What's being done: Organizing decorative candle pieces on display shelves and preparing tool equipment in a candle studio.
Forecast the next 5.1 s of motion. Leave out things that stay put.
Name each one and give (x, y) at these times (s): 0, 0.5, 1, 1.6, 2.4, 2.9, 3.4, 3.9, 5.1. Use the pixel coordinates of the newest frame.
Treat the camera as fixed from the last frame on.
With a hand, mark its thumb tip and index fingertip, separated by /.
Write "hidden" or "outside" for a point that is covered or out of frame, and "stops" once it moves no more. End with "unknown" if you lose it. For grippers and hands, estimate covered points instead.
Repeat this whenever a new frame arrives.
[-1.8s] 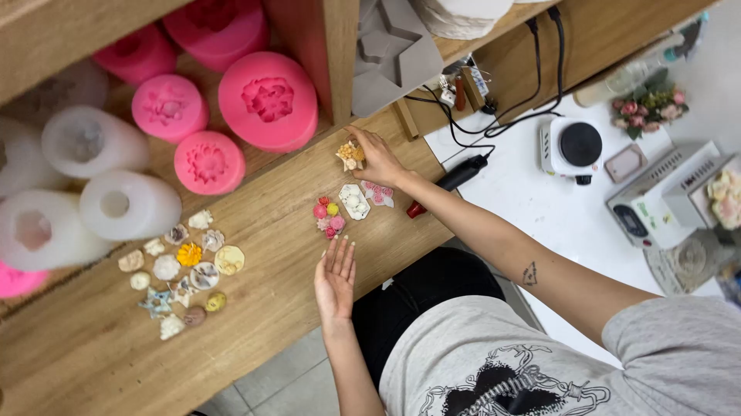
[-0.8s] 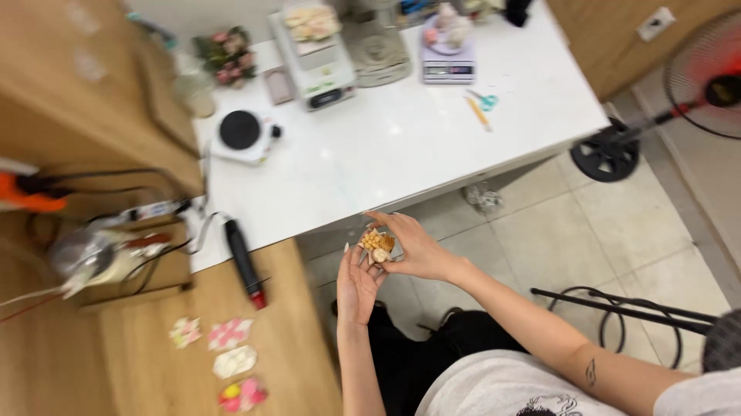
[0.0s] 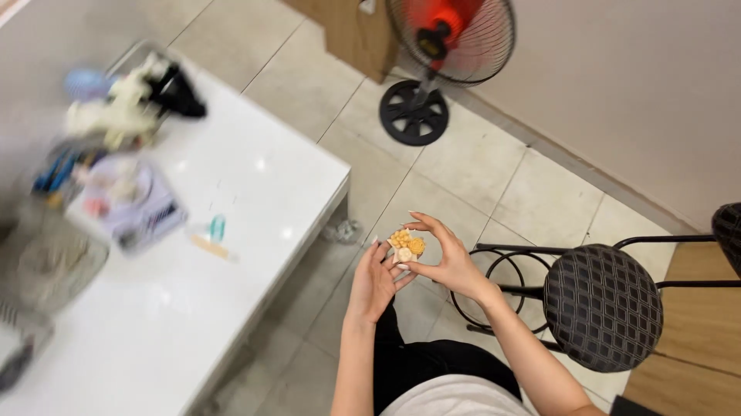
orange flower star-shaped candle: (406, 245) (425, 35) outside outside outside outside outside outside outside
left hand: (375, 242)/(401, 237) (393, 47)/(417, 55) outside outside outside outside outside outside outside
right hand: (407, 267)/(412, 212) (420, 65)/(439, 13) outside outside outside outside outside outside outside

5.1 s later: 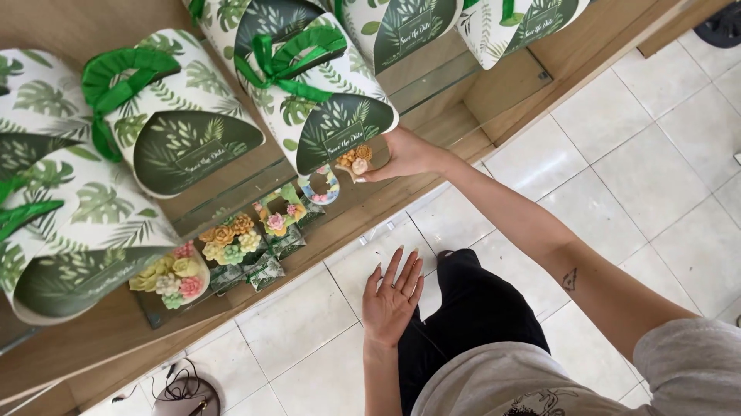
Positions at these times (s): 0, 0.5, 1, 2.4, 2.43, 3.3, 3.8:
left hand: (379, 268)/(402, 249) (439, 237)/(460, 225) (616, 146)/(634, 137) outside outside unknown
right hand: (365, 181)/(350, 121) (449, 153)/(444, 101) outside outside outside outside outside

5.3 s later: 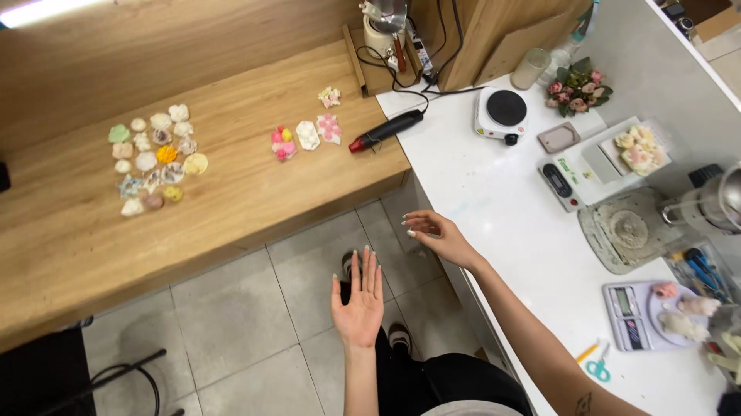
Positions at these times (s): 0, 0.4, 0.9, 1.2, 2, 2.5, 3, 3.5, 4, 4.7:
pastel white, pink and green flower candle: (330, 97) (330, 97) (330, 97) (324, 101) (320, 97) (220, 259) outside outside outside outside
left hand: (333, 276)/(353, 251) (320, 171)/(341, 158) (303, 148)/(319, 134) (295, 154)/(309, 140) (284, 180)/(295, 165) (223, 295)/(230, 260) outside outside outside outside
right hand: (413, 231)/(407, 214) (357, 132)/(357, 113) (332, 113)/(321, 83) (330, 115)/(318, 83) (325, 112)/(309, 81) (247, 262)/(178, 238) outside outside outside outside

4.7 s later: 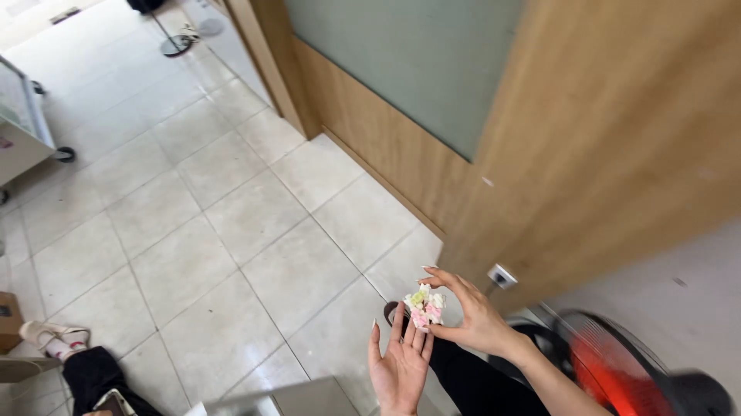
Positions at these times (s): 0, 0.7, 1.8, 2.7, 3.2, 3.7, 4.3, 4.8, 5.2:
pastel white, pink and green flower candle: (425, 307) (233, 102) outside outside outside outside stops
left hand: (375, 325)/(403, 300) (220, 135)/(245, 124) (110, 25)/(132, 24) outside outside outside outside outside outside
right hand: (433, 328)/(428, 268) (234, 109)/(224, 75) outside outside outside outside outside outside outside

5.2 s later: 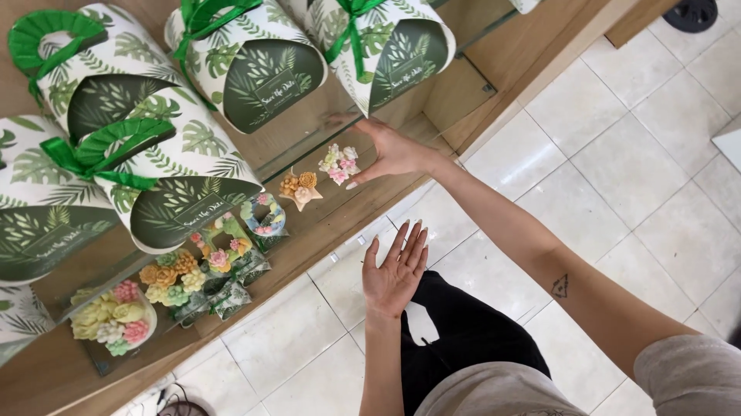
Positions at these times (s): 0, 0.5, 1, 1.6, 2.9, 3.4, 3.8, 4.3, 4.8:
left hand: (377, 238)/(407, 223) (446, 213)/(474, 202) (691, 170)/(717, 168) outside outside outside outside outside outside
right hand: (354, 185)/(331, 120) (512, 182)/(524, 130) outside outside outside outside outside outside outside

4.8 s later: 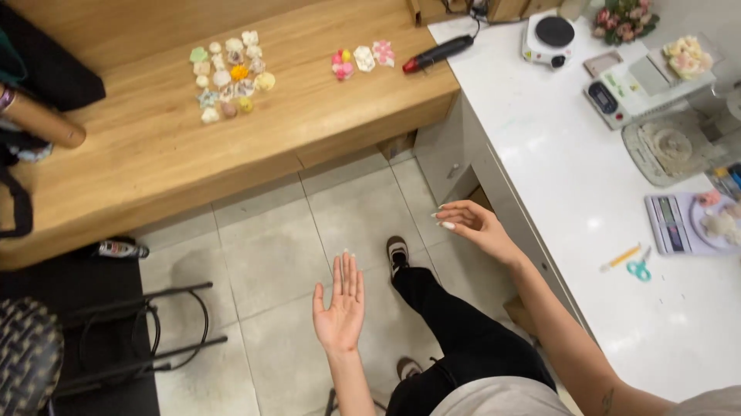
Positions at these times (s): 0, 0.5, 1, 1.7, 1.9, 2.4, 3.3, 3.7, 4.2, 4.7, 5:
bright pink and yellow flower candle: (342, 64) (342, 64) (342, 64) (342, 64) (342, 64) (343, 64) (345, 67) (344, 62) (346, 61) (344, 56) (334, 44)
left hand: (317, 284)/(334, 257) (331, 127)/(349, 113) (332, 85)/(351, 77) (329, 106)/(343, 99) (330, 108)/(342, 99) (330, 105)/(340, 99) (326, 103)/(336, 97) (325, 102)/(334, 96) (328, 101)/(338, 96) (328, 92)/(339, 90) (315, 65)/(325, 58)
right hand: (451, 225)/(444, 208) (377, 94)/(379, 62) (348, 76)/(344, 29) (345, 70)/(331, 35) (344, 68)/(330, 31) (346, 72)/(329, 34) (348, 72)/(329, 35) (347, 68)/(326, 31) (349, 66)/(327, 32) (347, 59)/(327, 23) (336, 43)/(318, 8)

